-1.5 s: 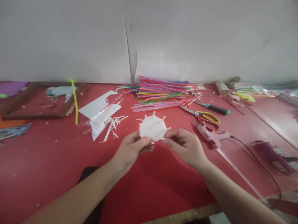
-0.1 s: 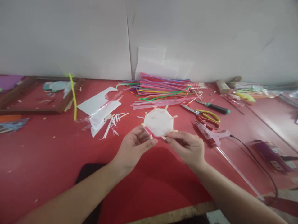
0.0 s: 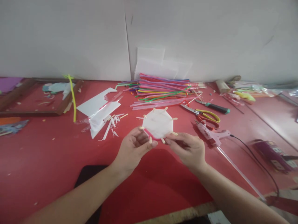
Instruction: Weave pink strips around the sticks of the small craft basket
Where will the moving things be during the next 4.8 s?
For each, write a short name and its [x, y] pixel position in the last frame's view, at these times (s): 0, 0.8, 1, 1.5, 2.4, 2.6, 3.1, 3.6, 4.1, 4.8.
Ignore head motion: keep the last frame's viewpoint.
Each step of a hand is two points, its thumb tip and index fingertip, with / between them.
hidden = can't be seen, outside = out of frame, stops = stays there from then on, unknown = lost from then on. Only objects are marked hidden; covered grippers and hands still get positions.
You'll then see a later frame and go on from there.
left hand: [158, 141]/[154, 132] [157, 142]/[150, 135] [157, 143]/[152, 134] [159, 141]/[154, 132] [160, 141]/[158, 135] [158, 140]/[156, 136] [159, 140]/[156, 134] [159, 140]/[150, 120] [159, 141]/[146, 117] [158, 139]/[143, 117]

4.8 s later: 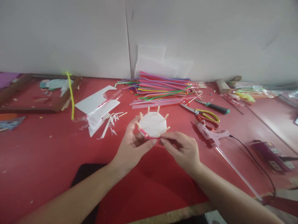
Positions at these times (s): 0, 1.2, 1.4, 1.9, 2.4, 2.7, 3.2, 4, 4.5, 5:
small white craft basket with wooden sticks: [153, 124] [146, 120] [145, 119] [149, 123] [148, 124] [148, 124] [149, 124] [151, 125] stops
pink pipe cleaner strip: [156, 139] [164, 134] [166, 133] [158, 139] [154, 138] [153, 135] [151, 137] [155, 139] [150, 139] [149, 140]
left hand: [157, 139]/[143, 116] [152, 139]/[135, 114] [150, 135]/[135, 114] [151, 139]/[139, 116] [152, 136]/[138, 117] [153, 135]/[138, 116] [156, 137]/[138, 117] [156, 139]/[139, 117] [157, 140]/[142, 117] [158, 142]/[143, 116]
right hand: [163, 139]/[160, 137] [165, 136]/[167, 142] [170, 133]/[164, 139] [165, 148]/[162, 145] [162, 146]/[156, 145] [164, 145]/[156, 140] [161, 146]/[152, 141] [161, 144]/[157, 143] [164, 139]/[161, 138] [160, 138]/[162, 145]

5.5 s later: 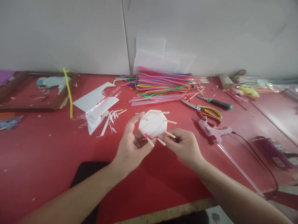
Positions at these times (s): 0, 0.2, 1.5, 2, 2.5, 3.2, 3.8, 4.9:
right hand: [161, 136]/[166, 145] [161, 136]/[166, 143] [164, 143]/[158, 143] [166, 140]/[159, 143] [160, 148]/[164, 143] [165, 142]/[162, 143] [167, 137]/[163, 138] [166, 137]/[161, 132]

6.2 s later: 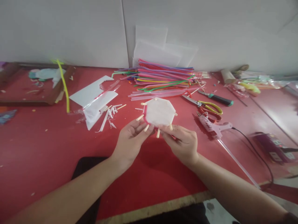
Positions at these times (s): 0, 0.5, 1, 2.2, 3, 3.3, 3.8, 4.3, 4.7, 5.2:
left hand: [154, 126]/[155, 123] [153, 125]/[153, 123] [157, 131]/[150, 119] [154, 126]/[147, 118] [155, 128]/[151, 123] [155, 128]/[153, 124] stops
right hand: [163, 131]/[156, 130] [163, 129]/[158, 127] [168, 129]/[164, 128] [161, 126]/[159, 123] [163, 129]/[160, 128] [164, 129]/[160, 128] [162, 129]/[159, 126] stops

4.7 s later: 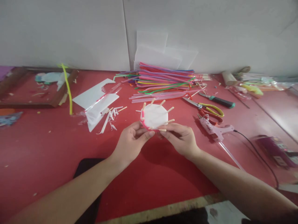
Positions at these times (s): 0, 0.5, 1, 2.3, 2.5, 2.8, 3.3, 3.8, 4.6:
small white craft basket with wooden sticks: [155, 116] [156, 116] [157, 116] [159, 115] [159, 116] [159, 117] [158, 117] [159, 115] [162, 114]
pink pipe cleaner strip: [145, 126] [146, 126] [146, 126] [148, 124] [148, 125] [148, 125] [148, 124] [148, 123] [151, 122]
left hand: [156, 132]/[154, 126] [155, 131]/[155, 125] [156, 131]/[157, 126] [148, 124]/[149, 124] [149, 125]/[148, 124] [149, 125]/[148, 127] [149, 125]/[149, 126] [146, 120]/[147, 121] [148, 122]/[147, 122]
right hand: [162, 132]/[158, 131] [162, 132]/[158, 129] [162, 133]/[158, 131] [165, 130]/[161, 130] [165, 131]/[161, 132] [166, 132]/[160, 131] [165, 131]/[159, 131] [165, 129]/[161, 128] [169, 129]/[160, 128]

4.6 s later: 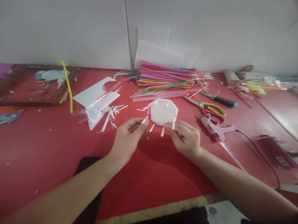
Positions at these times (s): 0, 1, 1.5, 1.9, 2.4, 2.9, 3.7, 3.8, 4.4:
small white craft basket with wooden sticks: [163, 113] [161, 111] [162, 111] [160, 113] [158, 116] [158, 117] [156, 117] stops
pink pipe cleaner strip: [152, 121] [152, 120] [153, 119] [151, 122] [147, 124] [147, 126] [145, 126] stops
left hand: [149, 121]/[148, 121] [138, 120]/[137, 127] [144, 118]/[137, 124] [154, 126]/[153, 123] [159, 132]/[160, 123] [159, 131]/[160, 125] [159, 132]/[159, 123] [160, 132]/[159, 123] [158, 132]/[157, 121]
right hand: [170, 129]/[161, 127] [169, 124]/[167, 124] [169, 124]/[168, 124] [167, 126]/[165, 124] [164, 132]/[159, 130] [163, 133]/[156, 131] [161, 133]/[156, 131] [161, 133]/[157, 133] [163, 133]/[170, 121]

